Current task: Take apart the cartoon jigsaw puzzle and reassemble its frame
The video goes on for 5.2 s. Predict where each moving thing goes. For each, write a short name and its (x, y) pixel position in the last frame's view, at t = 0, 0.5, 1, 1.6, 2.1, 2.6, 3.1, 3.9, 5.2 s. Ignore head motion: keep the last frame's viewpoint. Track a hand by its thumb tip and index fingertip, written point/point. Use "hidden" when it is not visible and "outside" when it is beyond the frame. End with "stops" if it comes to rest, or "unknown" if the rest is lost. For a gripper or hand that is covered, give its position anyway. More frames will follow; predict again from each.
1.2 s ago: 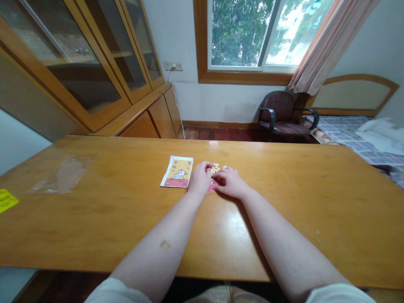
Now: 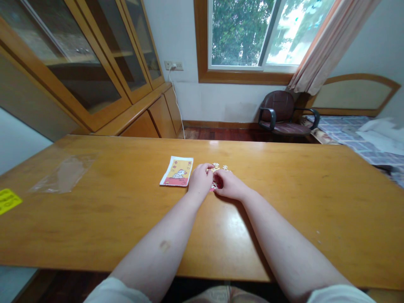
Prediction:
left hand: (208, 171)/(213, 169) (208, 172)/(211, 174) (214, 182)/(212, 177) (212, 182)/(213, 174) (214, 184)/(208, 175) (216, 187)/(210, 172) (216, 186)/(213, 178) (222, 193)/(215, 182) (213, 176)/(213, 172)
right hand: (218, 189)/(215, 183) (222, 185)/(217, 182) (217, 180)/(215, 174) (220, 173)/(219, 174) (213, 181)/(213, 175) (216, 183)/(214, 178) (217, 181)/(217, 179) (219, 176)/(218, 178) (215, 176)/(214, 177)

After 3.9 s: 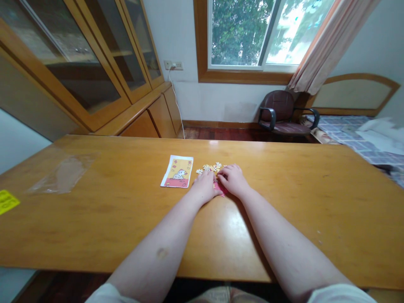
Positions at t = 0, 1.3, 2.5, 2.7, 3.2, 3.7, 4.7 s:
left hand: (222, 193)/(215, 182) (213, 176)/(213, 172) (214, 173)/(216, 173) (210, 174)/(214, 173) (218, 187)/(217, 189) (212, 169)/(214, 165) (198, 189)/(200, 187)
right hand: (219, 176)/(218, 178) (215, 176)/(214, 177) (221, 169)/(222, 174) (221, 171)/(223, 178) (225, 166)/(226, 173) (220, 169)/(221, 175) (229, 164)/(228, 169)

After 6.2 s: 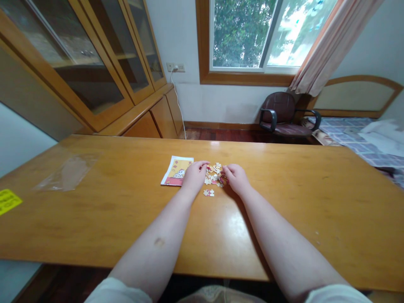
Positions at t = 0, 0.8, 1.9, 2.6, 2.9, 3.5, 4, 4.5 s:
small cartoon jigsaw puzzle pieces: (214, 177) (219, 183) (221, 183) (219, 180) (217, 179) (217, 176) stops
left hand: (205, 165)/(209, 164) (217, 175)/(216, 168) (222, 178)/(221, 167) (218, 193)/(216, 169) (220, 182)/(218, 167) (220, 175)/(218, 165) (218, 169)/(216, 160) (210, 171)/(209, 165)
right hand: (224, 166)/(225, 177) (219, 168)/(216, 165) (226, 164)/(220, 163) (222, 201)/(221, 169) (214, 190)/(216, 167) (216, 179)/(215, 165) (215, 175)/(214, 161) (236, 166)/(236, 164)

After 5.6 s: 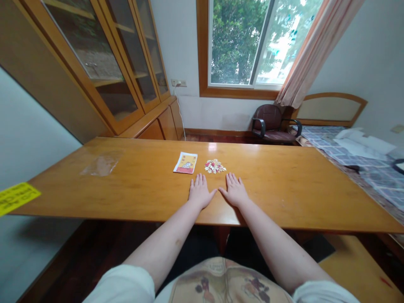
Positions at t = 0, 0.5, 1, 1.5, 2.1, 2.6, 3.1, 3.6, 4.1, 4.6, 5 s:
left hand: (216, 189)/(203, 176) (216, 189)/(204, 176) (216, 190)/(204, 177) (206, 169)/(204, 170) (215, 170)/(216, 169) (215, 170)/(216, 170) (215, 164)/(215, 163) (214, 164)/(212, 165) (212, 163)/(211, 162) stops
right hand: (220, 187)/(227, 175) (219, 187)/(227, 175) (220, 187)/(226, 176) (225, 169)/(227, 164) (223, 163)/(221, 163) (222, 164)/(220, 165) (218, 167)/(217, 166) (217, 169)/(217, 167) (222, 163)/(223, 163) (223, 164)/(224, 163) (219, 170)/(221, 169)

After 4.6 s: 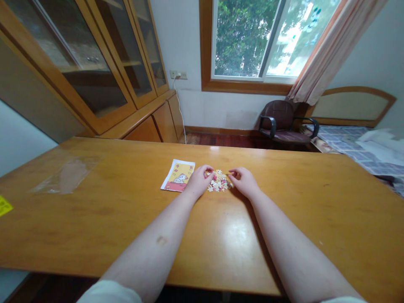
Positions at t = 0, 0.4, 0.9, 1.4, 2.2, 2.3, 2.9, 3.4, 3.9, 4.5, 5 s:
left hand: (212, 174)/(213, 172) (212, 174)/(213, 172) (213, 176)/(214, 173) (220, 183)/(220, 173) (218, 181)/(219, 178) (219, 181)/(219, 178) (214, 178)/(215, 178) (214, 179)/(216, 179) (217, 182)/(215, 172) (211, 178)/(214, 174) (211, 178)/(212, 178)
right hand: (229, 176)/(229, 174) (223, 184)/(225, 182) (223, 183)/(224, 181) (224, 182)/(223, 180) (231, 176)/(224, 175) (229, 176)/(224, 175) (226, 177)/(224, 175) (226, 177)/(223, 174) (226, 177)/(225, 170) (230, 172)/(227, 172) (230, 172)/(226, 174)

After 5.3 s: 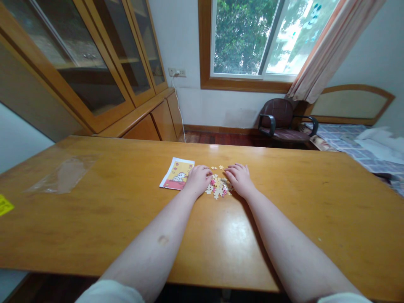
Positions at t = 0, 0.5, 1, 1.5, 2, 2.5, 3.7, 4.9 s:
right hand: (226, 172)/(224, 173) (222, 178)/(218, 175) (220, 179)/(217, 173) (222, 177)/(219, 173) (222, 177)/(218, 175) (222, 177)/(218, 176) (227, 172)/(223, 175) (226, 172)/(223, 175)

